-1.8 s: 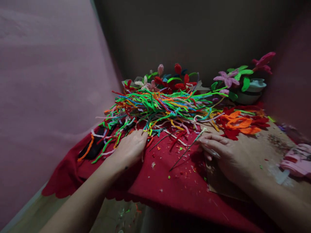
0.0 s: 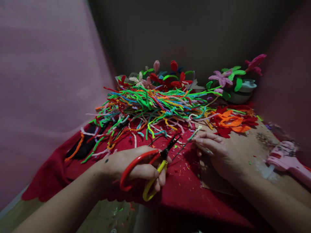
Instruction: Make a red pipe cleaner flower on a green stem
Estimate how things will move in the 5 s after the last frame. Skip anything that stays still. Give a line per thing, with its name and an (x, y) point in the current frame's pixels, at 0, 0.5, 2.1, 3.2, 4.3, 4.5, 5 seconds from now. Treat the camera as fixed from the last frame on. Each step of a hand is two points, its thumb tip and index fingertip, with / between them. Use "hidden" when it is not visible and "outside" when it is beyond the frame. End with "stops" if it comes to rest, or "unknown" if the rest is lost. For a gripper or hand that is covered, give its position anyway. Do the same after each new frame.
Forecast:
red and yellow handled scissors: (152, 167) (165, 167) (141, 143) (132, 139) stops
left hand: (159, 179)/(163, 184) (172, 185)/(174, 190) (145, 140)/(142, 142) (195, 150)/(199, 142) (190, 147)/(189, 151) (195, 155)/(194, 157) (181, 138)/(179, 139)
right hand: (196, 140)/(197, 143) (196, 141)/(197, 144) (204, 137)/(201, 138) (198, 144)/(197, 144) (196, 147)/(193, 140) (203, 149)/(199, 151) (199, 146)/(199, 147)

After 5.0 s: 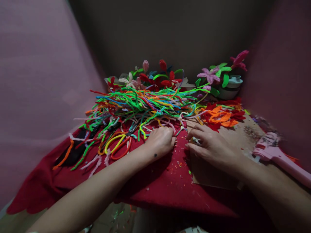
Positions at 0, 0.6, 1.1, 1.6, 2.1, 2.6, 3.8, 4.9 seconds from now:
green wire stem with pale tip: hidden hidden (188, 138) (187, 140) (184, 140) (178, 141) (181, 133) (184, 132)
yellow and white tape roll: (196, 142) hidden hidden hidden hidden hidden (201, 147) (201, 147)
left hand: (173, 137)/(171, 138) (179, 137)/(179, 141) (191, 142)/(182, 149) (190, 148)/(186, 153) (189, 144)/(184, 145) (186, 135)/(184, 133) (188, 125)/(185, 128) (200, 138)/(195, 138)
right hand: (188, 143)/(188, 144) (187, 133)/(188, 139) (188, 136)/(192, 144) (185, 138)/(192, 146) (185, 139)/(186, 143) (185, 138)/(179, 131) (208, 126)/(209, 125) (225, 127)/(219, 118)

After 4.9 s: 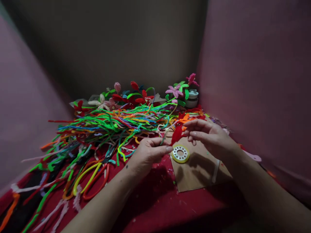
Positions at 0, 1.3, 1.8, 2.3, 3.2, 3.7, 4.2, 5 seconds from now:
green wire stem with pale tip: (161, 146) (130, 137) (134, 136) stops
red pipe cleaner petal: (177, 135) (139, 119) (144, 124) stops
pink hot glue gun: (250, 155) (187, 120) (180, 138) (180, 138) (180, 138) (179, 138) (181, 138) (183, 137)
left hand: (174, 149)/(171, 150) (143, 130)/(139, 133) (145, 133)/(144, 136) (147, 135)/(146, 137) stops
right hand: (190, 134)/(186, 127) (186, 131)/(177, 133) (179, 149)/(176, 152) (177, 149)/(174, 138) stops

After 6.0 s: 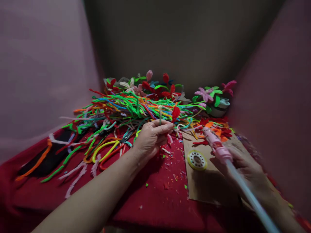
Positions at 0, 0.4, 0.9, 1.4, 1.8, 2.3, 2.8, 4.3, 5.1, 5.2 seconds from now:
green wire stem with pale tip: (160, 123) (167, 126) (178, 137) (180, 138) (183, 132) (186, 137) (187, 139) (189, 140) (193, 144) (193, 144)
red pipe cleaner petal: (175, 114) (182, 118) (198, 131) (204, 131) (205, 127) (206, 128) (206, 127) (207, 130) (214, 131) (213, 131)
pink hot glue gun: (219, 148) (245, 167) (252, 168) stops
left hand: (174, 125)/(169, 127) (179, 130)/(174, 132) (195, 145)/(187, 146) (196, 144)/(190, 147) (186, 131)/(184, 139) (189, 136)/(185, 142) (189, 137)/(187, 146) (195, 141)/(193, 144) (199, 147)/(197, 152) (199, 147)/(198, 152)
right hand: (214, 160)/(212, 148) (242, 171)/(243, 163) (202, 145)/(196, 141) (196, 144)/(196, 141) (198, 136)/(200, 138) (195, 139)/(195, 138) (194, 141)/(194, 137) (194, 141)/(191, 141) (199, 144)/(200, 140) (199, 144)/(199, 142)

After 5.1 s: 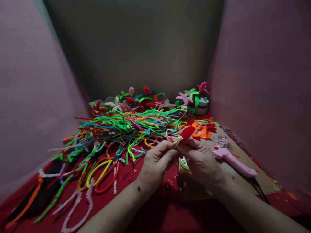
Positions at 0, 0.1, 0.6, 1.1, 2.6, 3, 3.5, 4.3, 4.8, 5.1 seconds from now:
green wire stem with pale tip: (173, 148) (174, 147) (175, 151) (159, 142) (163, 140) (163, 144) (162, 146) (167, 147) (170, 147) (171, 146)
red pipe cleaner petal: (187, 133) (186, 132) (185, 134) (161, 119) (169, 126) (171, 130) (165, 124) (172, 129) stops
red pipe cleaner petal: hidden hidden hidden (193, 141) (171, 145) (171, 148) (184, 139) (182, 140) (181, 141) (181, 143)
left hand: (178, 149)/(179, 154) (178, 150)/(179, 154) (177, 152)/(174, 155) (161, 135)/(160, 140) (166, 140)/(166, 144) (168, 143)/(165, 147) (164, 138)/(166, 139) (173, 144)/(171, 147) (174, 144)/(172, 149) (176, 147)/(172, 149)
right hand: (177, 146)/(177, 143) (177, 147)/(176, 145) (177, 151)/(176, 147) (197, 128)/(193, 127) (173, 152)/(168, 149) (175, 155)/(172, 155) (179, 149)/(177, 148) (181, 144)/(181, 141) (182, 141)/(183, 142) (183, 140)/(184, 140)

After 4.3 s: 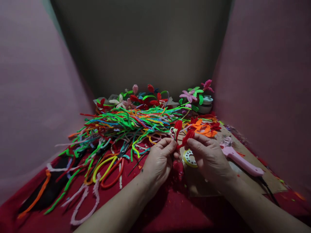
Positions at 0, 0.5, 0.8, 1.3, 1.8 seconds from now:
green wire stem with pale tip: (173, 144) (176, 143) (177, 143) (173, 139) (168, 137)
red pipe cleaner petal: (178, 126) (180, 127) (180, 126) (174, 121) (170, 120)
red pipe cleaner petal: (188, 137) (187, 139) (187, 140) (184, 133) (180, 131)
left hand: (179, 141)/(177, 144) (180, 141)/(178, 146) (182, 144)/(178, 145) (175, 139)/(171, 141) (172, 136)/(168, 139)
right hand: (188, 141)/(187, 138) (188, 138)/(190, 139) (190, 137)/(190, 137) (235, 157)/(232, 144) unknown

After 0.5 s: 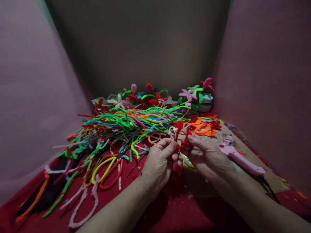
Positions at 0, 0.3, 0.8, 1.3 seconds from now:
green wire stem with pale tip: (175, 144) (177, 143) (172, 139) (167, 137)
red pipe cleaner petal: (179, 126) (179, 126) (173, 120) (168, 120)
red pipe cleaner petal: (187, 138) (186, 140) (183, 133) (180, 131)
left hand: (179, 141)/(177, 146) (181, 144)/(177, 146) (174, 139)/(171, 141) (171, 136)/(167, 139)
right hand: (188, 138)/(189, 138) (189, 137)/(190, 137) (235, 157)/(233, 143) unknown

